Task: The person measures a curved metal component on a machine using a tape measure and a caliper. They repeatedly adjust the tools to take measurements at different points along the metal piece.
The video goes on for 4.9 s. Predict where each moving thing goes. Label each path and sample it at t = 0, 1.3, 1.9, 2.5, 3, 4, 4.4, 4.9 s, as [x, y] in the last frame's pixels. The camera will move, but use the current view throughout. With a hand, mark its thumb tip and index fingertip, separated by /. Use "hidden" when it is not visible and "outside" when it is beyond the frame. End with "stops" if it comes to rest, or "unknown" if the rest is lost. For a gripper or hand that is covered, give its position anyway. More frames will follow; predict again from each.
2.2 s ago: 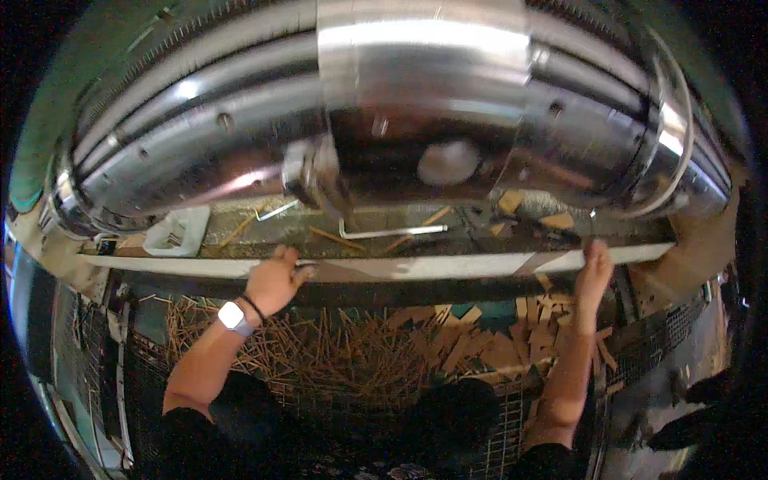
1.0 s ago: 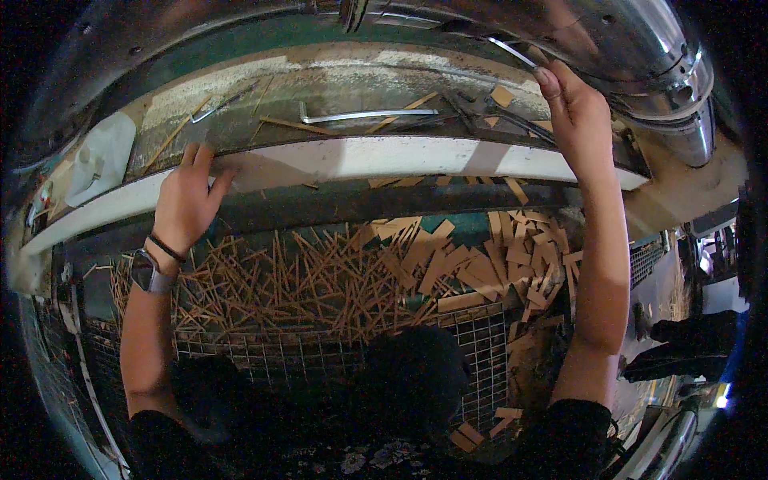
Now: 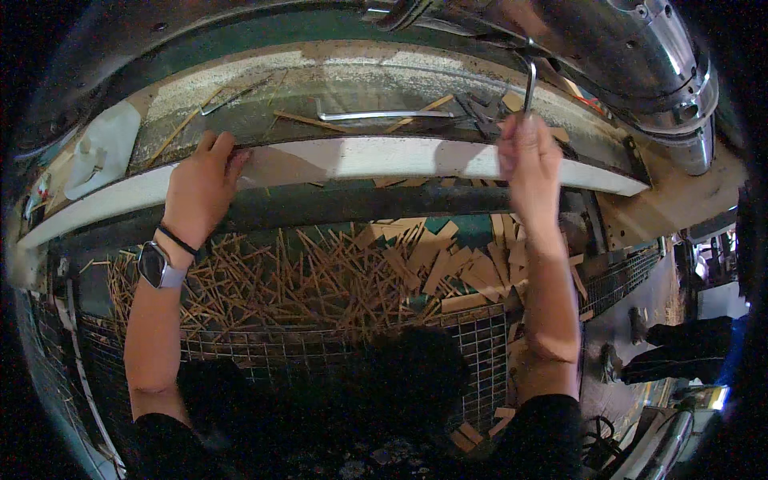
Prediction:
long silver L-shaped hex key: [529, 94] [524, 86] [513, 79] [516, 87] [517, 106] [477, 83] [374, 136] [567, 101]
left hand: [238, 156]/[225, 152] [240, 150]/[224, 146] [242, 148]/[224, 148] [256, 150]/[243, 142] [245, 156]/[228, 149] stops
right hand: [514, 113]/[497, 138] [521, 98]/[506, 123] [520, 89]/[511, 124] [520, 99]/[499, 125] [522, 119]/[517, 148] [476, 92]/[458, 129] [375, 147]/[350, 169] [557, 105]/[557, 84]

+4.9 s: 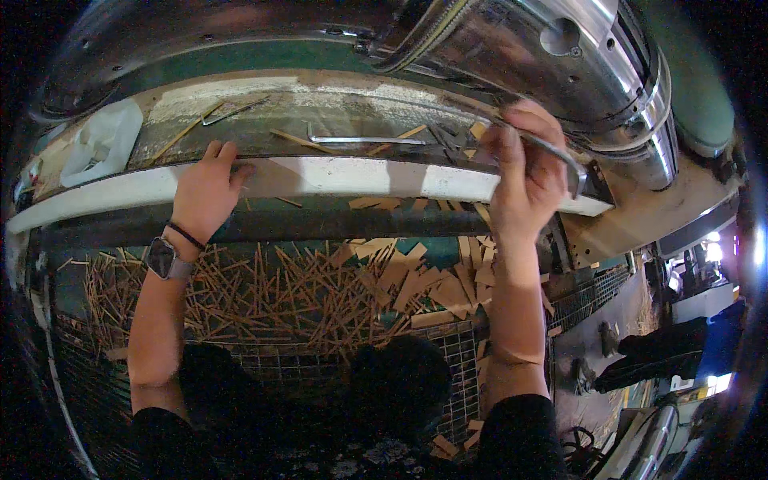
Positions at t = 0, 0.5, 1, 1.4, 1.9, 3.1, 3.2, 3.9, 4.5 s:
long silver L-shaped hex key: [518, 128] [506, 112] [505, 105] [499, 100] [514, 104] [470, 97] [470, 98] [419, 133] [512, 120]
left hand: [241, 169]/[230, 156] [242, 168]/[229, 156] [242, 170]/[230, 157] [246, 173]/[229, 154] [244, 171]/[230, 157] [249, 177]/[231, 149] [249, 177]/[231, 149] [246, 177]/[231, 159] [323, 168]/[308, 145]
right hand: [510, 132]/[511, 115] [479, 99]/[489, 97] [471, 91]/[500, 74] [481, 117]/[487, 82] [535, 129]/[505, 88] [461, 102]/[471, 110] [460, 102]/[470, 110] [431, 114]/[417, 110] [497, 110]/[493, 95]

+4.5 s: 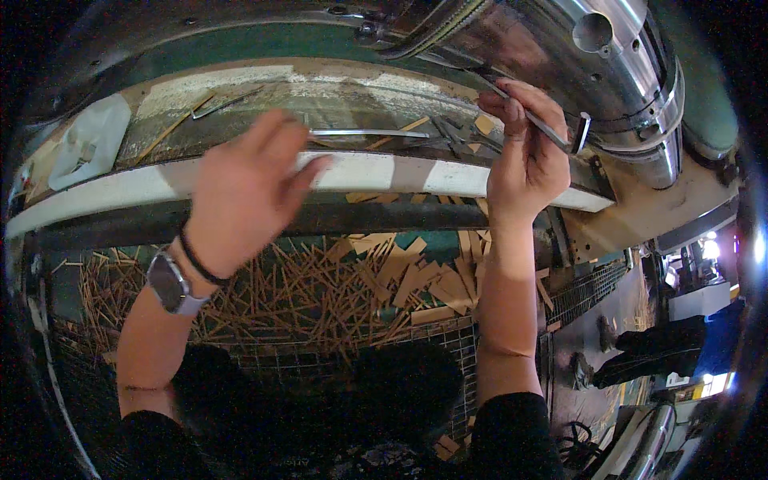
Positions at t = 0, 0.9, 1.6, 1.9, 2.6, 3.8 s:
long silver L-shaped hex key: [529, 116] hidden [493, 108] [498, 100] [497, 85] [439, 111]
left hand: [320, 165]/[303, 140] [553, 129]/[555, 106] [203, 186]/[191, 151] [199, 167]/[176, 154] [195, 162]/[176, 155] [197, 171]/[178, 165]
right hand: [514, 105]/[510, 88] [488, 109]/[499, 101] [498, 119]/[486, 127] [501, 110]/[493, 121] [501, 94]/[510, 103] [470, 126]/[423, 148]

